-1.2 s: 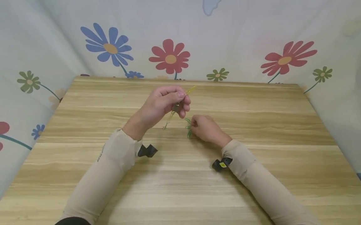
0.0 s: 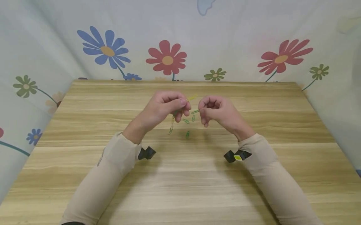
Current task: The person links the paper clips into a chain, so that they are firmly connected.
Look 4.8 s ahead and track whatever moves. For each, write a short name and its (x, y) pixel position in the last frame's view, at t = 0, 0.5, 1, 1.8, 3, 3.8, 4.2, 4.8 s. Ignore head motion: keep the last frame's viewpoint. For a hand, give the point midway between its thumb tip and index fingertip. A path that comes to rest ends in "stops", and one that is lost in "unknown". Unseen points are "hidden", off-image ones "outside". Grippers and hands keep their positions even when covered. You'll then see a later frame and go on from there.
paper clip chain: (174, 116) (172, 118) (172, 119) (176, 117) (173, 125) (164, 122) stops
green paper clip: (196, 112) (202, 104) (199, 105) (201, 102) (190, 99) (184, 98) stops
right hand: (196, 112) (202, 102) (198, 104) (201, 106) (200, 102) (190, 116) (190, 119) (187, 118)

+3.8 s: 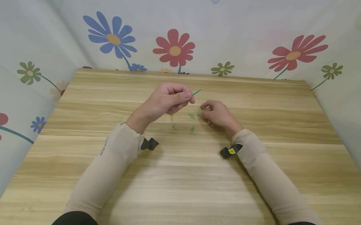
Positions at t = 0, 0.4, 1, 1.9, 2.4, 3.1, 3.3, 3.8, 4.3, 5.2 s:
paper clip chain: (172, 116) (171, 116) (171, 116) (170, 117) (169, 116) (172, 120) (172, 120) (185, 122) (176, 120) (167, 116)
green paper clip: (197, 92) (197, 94) (197, 94) (198, 96) (196, 94) (199, 105) (198, 104) hidden hidden hidden
green paper clip: (199, 113) (199, 113) (199, 113) (198, 114) (198, 113) (204, 106) (205, 104) (206, 106) (203, 102) (194, 88)
left hand: (187, 101) (187, 101) (187, 100) (188, 101) (187, 100) (190, 108) (189, 107) (197, 110) (190, 107) (186, 95)
right hand: (196, 111) (195, 114) (193, 113) (193, 113) (197, 115) (203, 109) (207, 107) (208, 109) (205, 105) (189, 114)

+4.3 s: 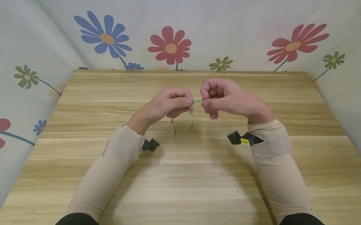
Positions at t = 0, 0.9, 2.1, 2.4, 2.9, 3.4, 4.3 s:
paper clip chain: (173, 119) (163, 116) (163, 115) (164, 115) (164, 118) (165, 118) (170, 117)
green paper clip: (198, 101) (189, 87) (191, 89) (192, 90) (191, 95) (190, 96) hidden
green paper clip: (191, 113) (191, 113) (196, 95) (202, 90) (198, 92) (195, 94) (191, 99)
left hand: (187, 106) (182, 93) (182, 96) (184, 97) (182, 101) (181, 101) (185, 102)
right hand: (202, 103) (187, 112) (196, 97) (202, 93) (201, 95) (198, 96) (189, 94)

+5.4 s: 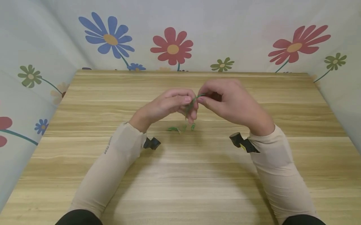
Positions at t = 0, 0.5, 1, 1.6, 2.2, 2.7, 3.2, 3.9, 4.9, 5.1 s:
paper clip chain: (187, 117) (170, 116) (165, 115) (161, 111) (157, 110) (156, 111) (157, 115) (159, 116) (166, 116) (168, 116)
green paper clip: (199, 96) (191, 89) (186, 86) (178, 75) (171, 71) (176, 74) (187, 86) (193, 93) (191, 92) (191, 90)
green paper clip: (193, 126) (193, 126) (193, 126) hidden hidden (189, 106) (204, 88) (200, 90) (195, 91) (195, 88)
left hand: (189, 106) (180, 98) (177, 95) (169, 85) (164, 83) (167, 86) (178, 95) (183, 98) (185, 97) (185, 96)
right hand: (196, 102) (196, 101) (191, 118) (191, 126) (189, 125) (189, 105) (202, 90) (198, 91) (194, 91) (195, 89)

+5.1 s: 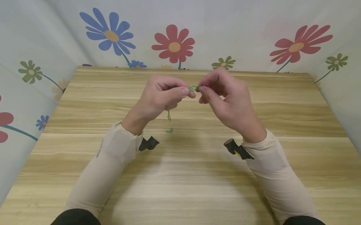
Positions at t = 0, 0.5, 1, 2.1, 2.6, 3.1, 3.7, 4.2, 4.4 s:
paper clip chain: (169, 115) (178, 118) (166, 115) (254, 74) (256, 73) (233, 94) (204, 105) (198, 109) (196, 105)
green paper clip: (197, 88) (199, 83) (202, 83) hidden (343, 40) (275, 52) (211, 78) (204, 77) (199, 82)
left hand: (186, 95) (185, 92) (183, 96) (192, 103) (185, 95) (183, 85) (184, 72) (191, 77) (191, 77)
right hand: (196, 88) (197, 86) (206, 86) unknown

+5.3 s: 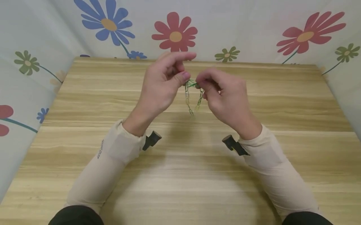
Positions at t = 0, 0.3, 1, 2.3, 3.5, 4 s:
paper clip chain: (194, 105) (194, 100) (193, 104) (192, 100) (204, 103) hidden
left hand: (189, 66) (186, 66) (183, 65) (186, 68) (188, 101) unknown
right hand: (197, 81) (199, 77) (200, 76) (202, 77) (212, 100) unknown

